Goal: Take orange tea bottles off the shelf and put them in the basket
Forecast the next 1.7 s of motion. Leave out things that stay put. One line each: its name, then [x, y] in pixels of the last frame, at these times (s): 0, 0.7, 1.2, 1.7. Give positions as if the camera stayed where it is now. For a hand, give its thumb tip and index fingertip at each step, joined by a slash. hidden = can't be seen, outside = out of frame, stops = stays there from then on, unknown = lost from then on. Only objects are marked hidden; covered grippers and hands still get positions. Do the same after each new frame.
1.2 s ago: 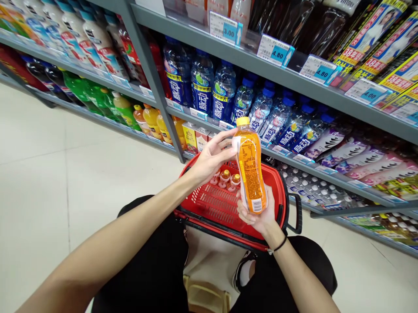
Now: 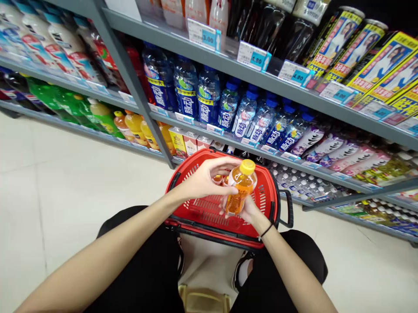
orange tea bottle with yellow cap: [240, 189] [248, 201] [243, 188] [240, 188]
left hand: [238, 193]/[245, 164] [250, 203]/[249, 191] [246, 187]/[243, 181] [244, 188]/[240, 181]
right hand: [237, 183]/[220, 194] [264, 192]/[262, 193] unknown

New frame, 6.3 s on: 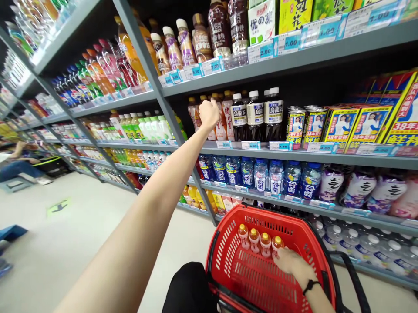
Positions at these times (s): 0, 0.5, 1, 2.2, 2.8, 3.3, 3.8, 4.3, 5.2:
orange tea bottle with yellow cap: [219, 121] [221, 120] [223, 119] [252, 230] [248, 228] [248, 230] [250, 235] [249, 232] [256, 244]
right hand: [277, 258]/[276, 262] [276, 256]/[274, 255] [275, 257]/[273, 258] [259, 234]/[248, 251] [253, 243]/[254, 242] [248, 252]/[255, 241] [258, 246]/[242, 259] [257, 236]/[243, 252] [259, 246]/[243, 264]

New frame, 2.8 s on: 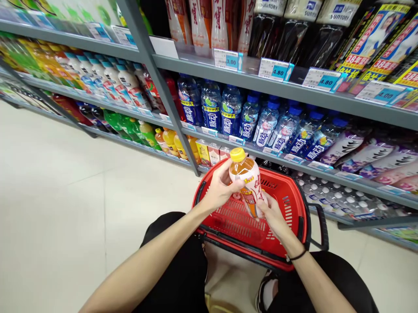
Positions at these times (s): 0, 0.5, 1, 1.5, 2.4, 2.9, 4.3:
orange tea bottle with yellow cap: [248, 183] [248, 185] [251, 190] [248, 187] [252, 198] stops
left hand: [247, 184]/[247, 158] [249, 188]/[247, 161] [241, 190]/[249, 167] [252, 198]/[247, 166] [256, 213]/[243, 180] [255, 211]/[243, 180] [256, 209]/[243, 180]
right hand: [256, 199]/[250, 196] [250, 208]/[253, 196] [264, 203]/[238, 212] [259, 192]/[238, 205] [253, 199]/[235, 215] stops

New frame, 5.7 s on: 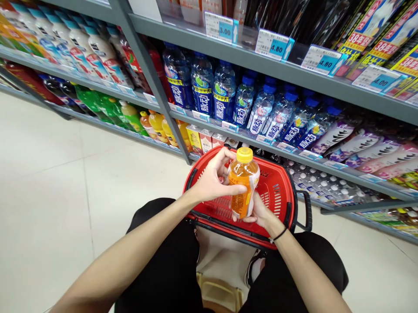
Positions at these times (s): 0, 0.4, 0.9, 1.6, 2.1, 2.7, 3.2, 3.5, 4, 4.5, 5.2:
orange tea bottle with yellow cap: [244, 183] [244, 183] [244, 183] [244, 183] [243, 182] [243, 182] [242, 181] [241, 178] [234, 175] [235, 168] [232, 164]
left hand: [245, 193]/[233, 164] [244, 193]/[233, 164] [245, 192]/[234, 163] [245, 191]/[234, 164] [245, 191]/[234, 164] [244, 191]/[233, 163] [243, 185]/[233, 161] [240, 178]/[233, 157] [231, 149]/[225, 151] [218, 137]/[226, 147] [210, 135]/[224, 138]
right hand: [245, 183]/[226, 203] [245, 183]/[228, 202] [245, 185]/[225, 202] [245, 185]/[225, 201] [245, 183]/[226, 202] [245, 184]/[226, 202] [245, 184]/[224, 201] [248, 181]/[226, 200] [248, 183]/[224, 206] [259, 186]/[235, 198] [245, 196]/[263, 172]

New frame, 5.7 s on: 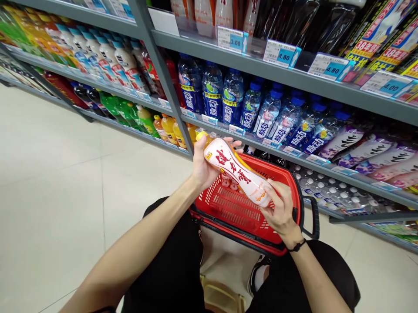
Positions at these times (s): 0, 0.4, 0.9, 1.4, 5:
orange tea bottle with yellow cap: [235, 169] [238, 168] [237, 170] [245, 173] [226, 187]
left hand: [203, 132]/[231, 139] [197, 131]/[229, 134] [209, 136]/[232, 136] [228, 147]/[241, 141] outside
right hand: [260, 197]/[265, 188] [247, 202]/[262, 182] [264, 185]/[237, 199] [272, 186]/[247, 205] [262, 198]/[258, 197]

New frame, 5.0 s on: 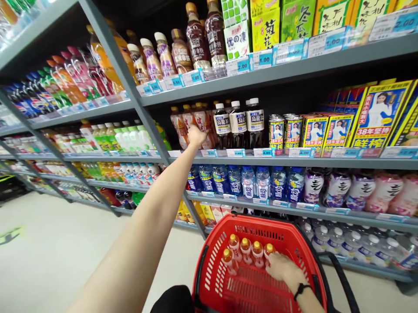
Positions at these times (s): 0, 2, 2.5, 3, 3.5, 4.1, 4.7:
orange tea bottle with yellow cap: [204, 127] [232, 246] [241, 249] [238, 249] [237, 247] [232, 243] [231, 239]
left hand: [210, 132]/[194, 128] [245, 262]/[236, 223] [244, 266]/[237, 233] [243, 262]/[235, 231] [242, 260]/[235, 230] [232, 246]/[229, 219] [214, 220]/[220, 207]

